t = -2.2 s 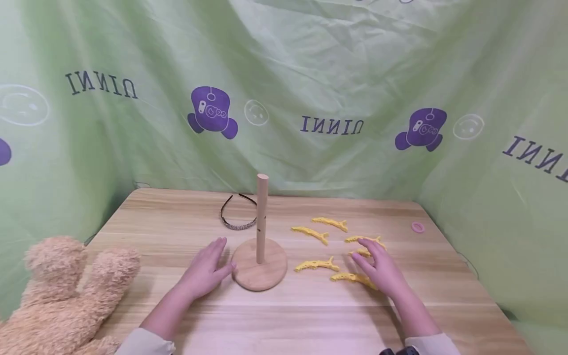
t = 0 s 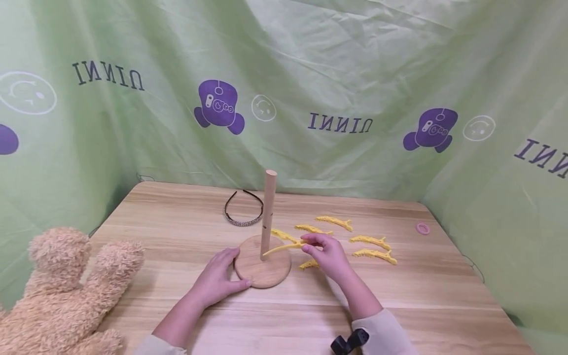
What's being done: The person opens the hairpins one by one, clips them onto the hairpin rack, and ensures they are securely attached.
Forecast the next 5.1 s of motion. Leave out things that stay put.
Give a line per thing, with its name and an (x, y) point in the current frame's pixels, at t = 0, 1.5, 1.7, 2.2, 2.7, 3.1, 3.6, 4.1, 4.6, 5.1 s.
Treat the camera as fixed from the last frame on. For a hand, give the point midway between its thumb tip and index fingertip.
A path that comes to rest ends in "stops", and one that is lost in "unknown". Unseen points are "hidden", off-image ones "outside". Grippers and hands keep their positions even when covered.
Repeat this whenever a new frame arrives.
yellow hair clip: (286, 243) (269, 249) stops
yellow hair clip: (310, 263) (310, 263) (310, 263) (310, 263) (324, 264) (323, 263) (324, 259) (328, 243) (301, 238) (273, 238)
right hand: (302, 245) (293, 247) (305, 248) (330, 258) (335, 262) (334, 262) (337, 262) (341, 250) (314, 245) (289, 242)

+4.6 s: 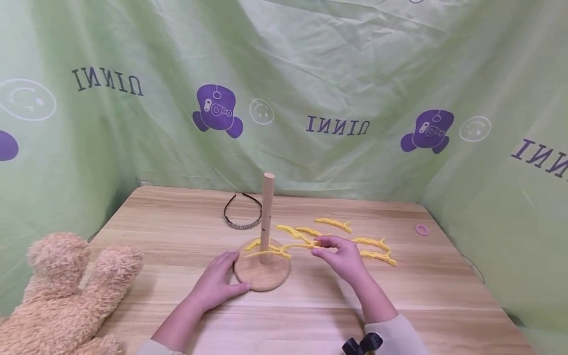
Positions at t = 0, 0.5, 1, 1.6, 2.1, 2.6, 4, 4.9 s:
yellow hair clip: (299, 240) (272, 240) (266, 242) stops
right hand: (314, 247) (288, 244) (282, 246) (283, 246) (284, 244) (305, 242) (388, 255) (386, 264)

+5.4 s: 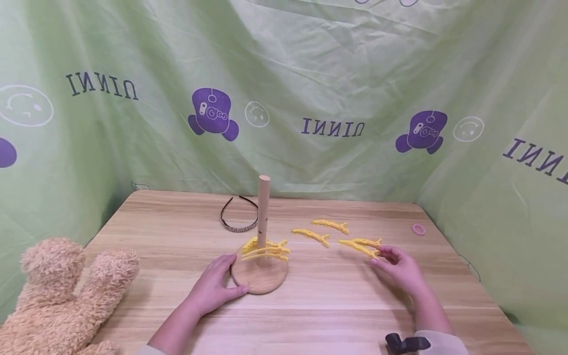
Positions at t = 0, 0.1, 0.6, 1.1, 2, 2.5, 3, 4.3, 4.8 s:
yellow hair clip: (359, 248) (355, 245) (322, 239) (288, 235) (265, 241) stops
right hand: (375, 256) (371, 253) (340, 242) (307, 239) (283, 241) (282, 241) (296, 237) (323, 240) (322, 239)

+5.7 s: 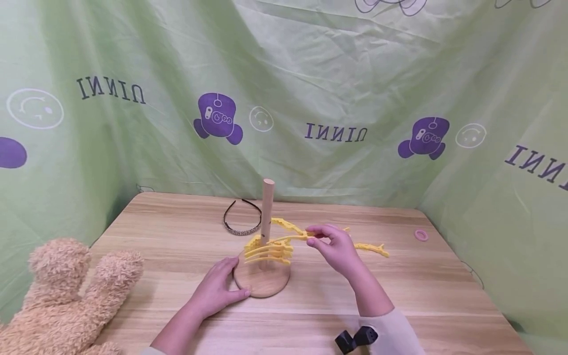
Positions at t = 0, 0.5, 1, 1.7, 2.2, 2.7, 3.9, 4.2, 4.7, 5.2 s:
yellow hair clip: (290, 232) (273, 236) (268, 238) stops
yellow hair clip: (370, 248) (370, 248) (370, 248) (370, 248) (370, 248) (370, 248) (367, 247) (364, 246) (343, 239) (306, 226)
right hand: (307, 238) (289, 239) (284, 241) (287, 237) (324, 237) (367, 244) (382, 253) (379, 253) (356, 249) (324, 235)

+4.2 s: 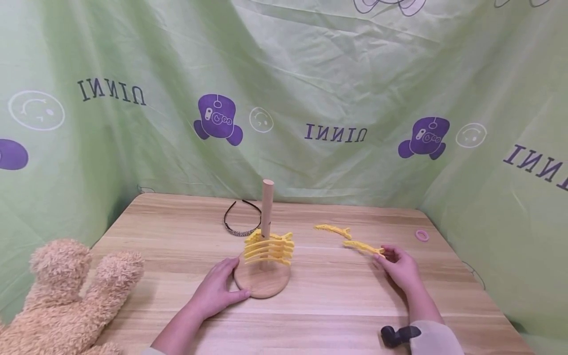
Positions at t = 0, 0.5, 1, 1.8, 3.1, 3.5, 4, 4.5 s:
yellow hair clip: (364, 247) (343, 240) (305, 226) (270, 229) (269, 234) stops
right hand: (379, 253) (356, 250) (324, 235) (289, 234) (297, 226) (331, 225) (345, 230) (346, 234)

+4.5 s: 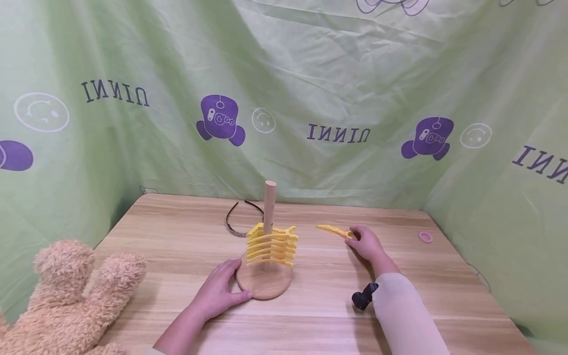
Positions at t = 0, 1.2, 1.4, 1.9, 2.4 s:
yellow hair clip: (335, 230) (318, 220) (308, 220) (277, 223) (268, 227)
right hand: (349, 235) (337, 227) (330, 226) (300, 226) (294, 228)

